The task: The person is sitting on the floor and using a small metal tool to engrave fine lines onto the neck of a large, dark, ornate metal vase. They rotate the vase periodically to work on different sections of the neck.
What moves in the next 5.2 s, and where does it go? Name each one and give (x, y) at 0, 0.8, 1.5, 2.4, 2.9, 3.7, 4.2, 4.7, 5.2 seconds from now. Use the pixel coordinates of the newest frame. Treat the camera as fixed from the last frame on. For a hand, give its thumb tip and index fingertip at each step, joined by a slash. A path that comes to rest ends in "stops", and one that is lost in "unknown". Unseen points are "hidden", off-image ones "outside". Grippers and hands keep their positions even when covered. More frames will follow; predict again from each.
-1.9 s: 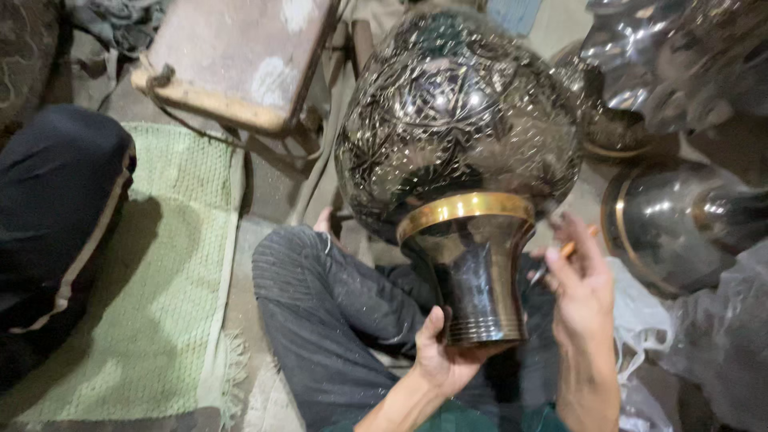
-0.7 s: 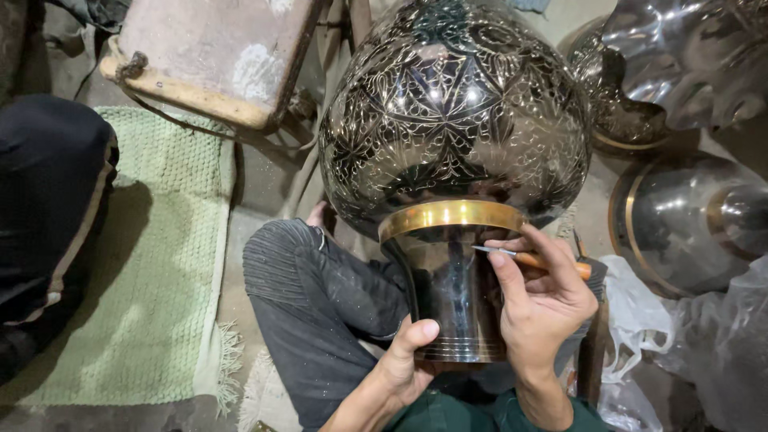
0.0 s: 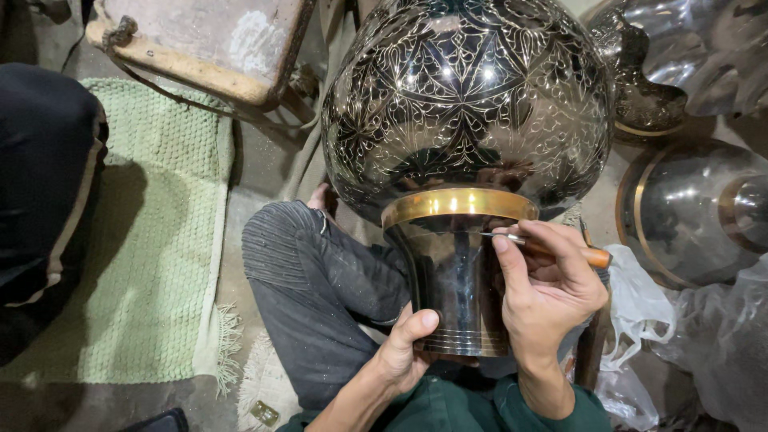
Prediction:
orange-handled engraving tool: (548, 246) (545, 248) (543, 246) (537, 244) (535, 253) (537, 288) (539, 306) (605, 229) hidden
left hand: (433, 314)/(457, 292) (429, 314)/(452, 290) (430, 307)/(451, 285) (427, 299)/(452, 287) (426, 299)/(458, 293) (428, 300)/(457, 292) (429, 299)/(458, 293) (413, 293)/(452, 303) (312, 131)/(306, 111)
right hand: (500, 237)/(524, 223) (496, 238)/(510, 249) (495, 235)/(512, 249) (491, 237)/(508, 251) (488, 252)/(505, 262) (492, 290)/(512, 302) (495, 310)/(513, 323) (630, 213)/(628, 187) (570, 177)/(548, 174)

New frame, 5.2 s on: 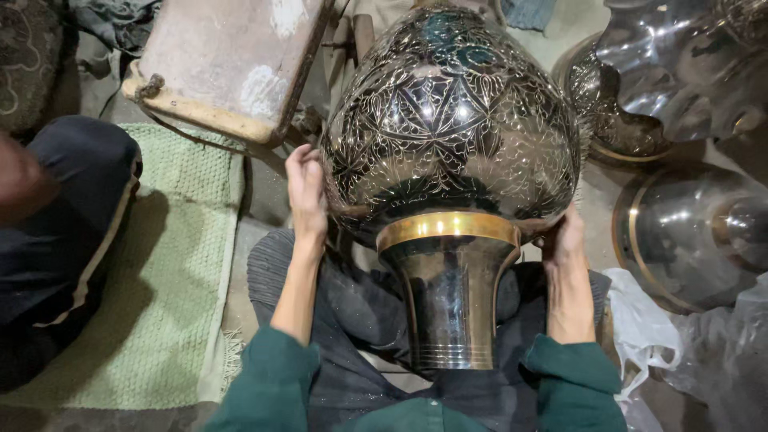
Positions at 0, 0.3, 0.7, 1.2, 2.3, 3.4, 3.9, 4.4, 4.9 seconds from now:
large dark engraved vase with gold band: (450, 174) (455, 178) (442, 176) (449, 170) (435, 183) (448, 189) stops
black metal divider compass: hidden hidden hidden hidden (697, 347) (550, 303) (544, 303) (567, 309) (548, 305)
left hand: (314, 163)/(310, 144) (315, 163)/(333, 150) (303, 165)/(334, 157) (324, 231)/(311, 195) (475, 413)/(420, 307) (499, 350)/(503, 285) stops
right hand: (567, 198)/(545, 195) (591, 204)/(562, 204) (535, 238)/(530, 232) (589, 251)/(596, 237) (705, 329)/(717, 316) (542, 318)/(549, 274) (539, 322)/(540, 271) (577, 304)/(575, 277) (547, 328)/(552, 277)

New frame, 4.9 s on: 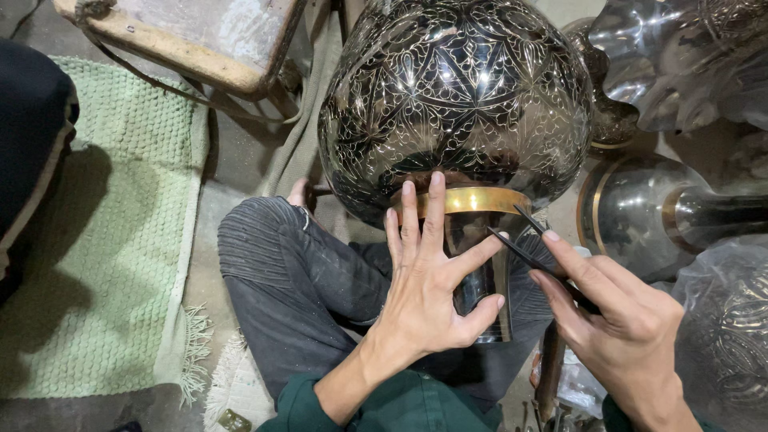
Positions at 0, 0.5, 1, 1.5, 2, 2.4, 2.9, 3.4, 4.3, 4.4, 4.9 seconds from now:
black metal divider compass: (546, 257) (532, 254) (489, 244) (486, 237) (486, 235) (491, 236) (485, 232) (486, 231) (539, 238) (535, 231) hidden
left hand: (496, 304)/(502, 241) (496, 315)/(482, 248) (459, 311)/(453, 277) (457, 310)/(447, 288) (455, 312)/(449, 296) (455, 308)/(445, 295) (455, 310)/(443, 293) (452, 310)/(442, 294) (440, 311)/(440, 289) (443, 310)/(440, 289) (437, 312)/(443, 305)
right hand: (541, 279)/(553, 229) (538, 281)/(534, 234) (518, 284)/(505, 247) (509, 268)/(503, 249) (508, 265)/(509, 257) (518, 272)/(501, 228) (503, 262)/(504, 247) (508, 264)/(506, 251) (529, 260)/(512, 204) (547, 245)/(513, 208) (532, 217)/(509, 208)

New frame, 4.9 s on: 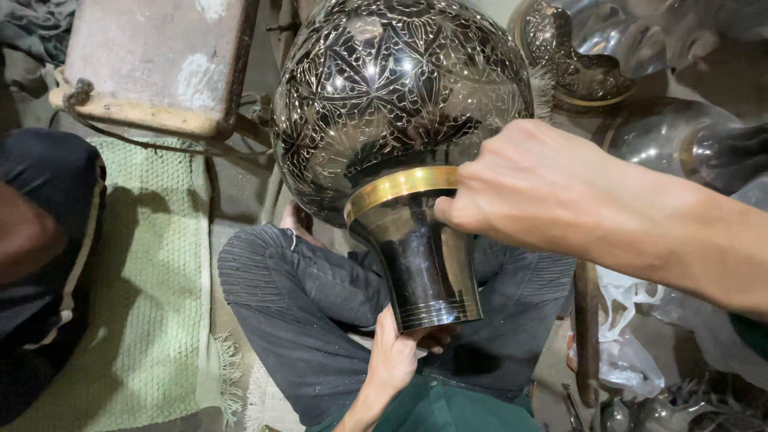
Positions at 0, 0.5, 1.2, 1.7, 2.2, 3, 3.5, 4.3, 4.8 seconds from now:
large dark engraved vase with gold band: (408, 142) (421, 140) (419, 137) (420, 145) (424, 156) (419, 155) (397, 164) (394, 168) (395, 170)
black metal divider compass: hidden hidden hidden (539, 197) (549, 154) (559, 109) (510, 237) (409, 167) (419, 170)
left hand: (430, 314)/(438, 306) (432, 313)/(440, 309) (427, 317)/(435, 310) (426, 338)/(426, 314) (301, 112)/(300, 91) (287, 186)/(308, 172) (407, 251)/(412, 227) (411, 210)/(407, 186) (419, 212)/(408, 187)
right hand: (483, 204)/(463, 199) (499, 210)/(475, 196) (494, 209)/(475, 196) (536, 231)/(506, 163) (495, 156)/(483, 147) (554, 101)/(538, 127) (508, 251)/(540, 168) (459, 209)/(446, 184) (458, 210)/(451, 185)

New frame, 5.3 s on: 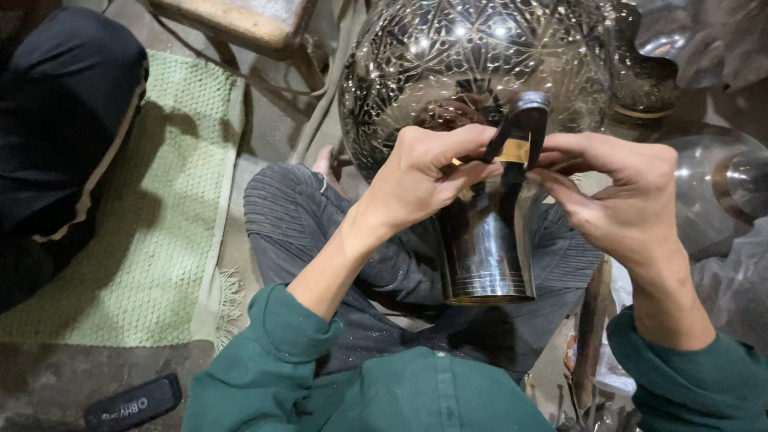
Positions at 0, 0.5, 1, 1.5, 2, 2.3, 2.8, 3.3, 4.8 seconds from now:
large dark engraved vase with gold band: (478, 115) (487, 114) (495, 112) (497, 111) (498, 106) (500, 105) (472, 130) (471, 123) (469, 108)
black metal divider compass: (520, 130) (545, 158) (535, 157) (535, 156) (535, 158) (512, 149) (312, 1) (298, 97) (481, 116)
left hand: (495, 169)/(503, 137) (507, 181)/(529, 153) (508, 180)/(529, 153) (505, 182)/(526, 157) (503, 180)/(532, 151) (494, 172)/(506, 149) (340, 25)/(334, 16) (302, 112)/(302, 106) (473, 158)/(476, 134)
right hand: (532, 170)/(533, 135) (537, 181)/(538, 157) (532, 177)/(535, 159) (535, 178)/(537, 164) (534, 174)/(538, 160) (552, 192)/(563, 161) (563, 144)/(537, 132) (618, 102)/(573, 91) (525, 148)/(519, 121)

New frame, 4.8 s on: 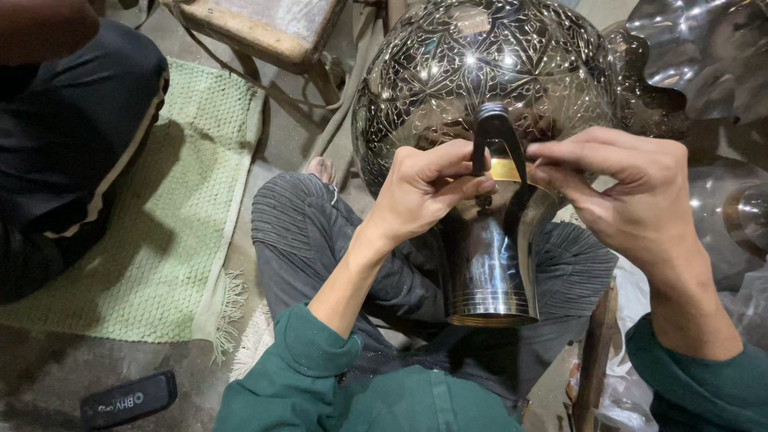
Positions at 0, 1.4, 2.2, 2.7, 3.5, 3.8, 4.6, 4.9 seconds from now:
large dark engraved vase with gold band: (486, 134) (512, 132) (516, 141) (525, 144) (541, 140) (540, 141) (537, 146) (541, 148)
black metal divider compass: (497, 142) (537, 169) (531, 174) (528, 174) (577, 148) (578, 151) (601, 200) (600, 206)
left hand: (487, 181)/(491, 159) (505, 194)/(530, 165) (509, 196)/(528, 165) (505, 194)/(521, 172) (551, 186)/(570, 153) (548, 186)/(569, 150) (568, 213)/(601, 188) (567, 215)/(598, 194)
right hand: (538, 174)/(534, 148) (538, 194)/(548, 183) (536, 197)/(545, 187) (540, 197)/(543, 176) (578, 194)/(592, 176) (577, 197)/(591, 179) (557, 218)/(572, 207) (556, 218)/(570, 208)

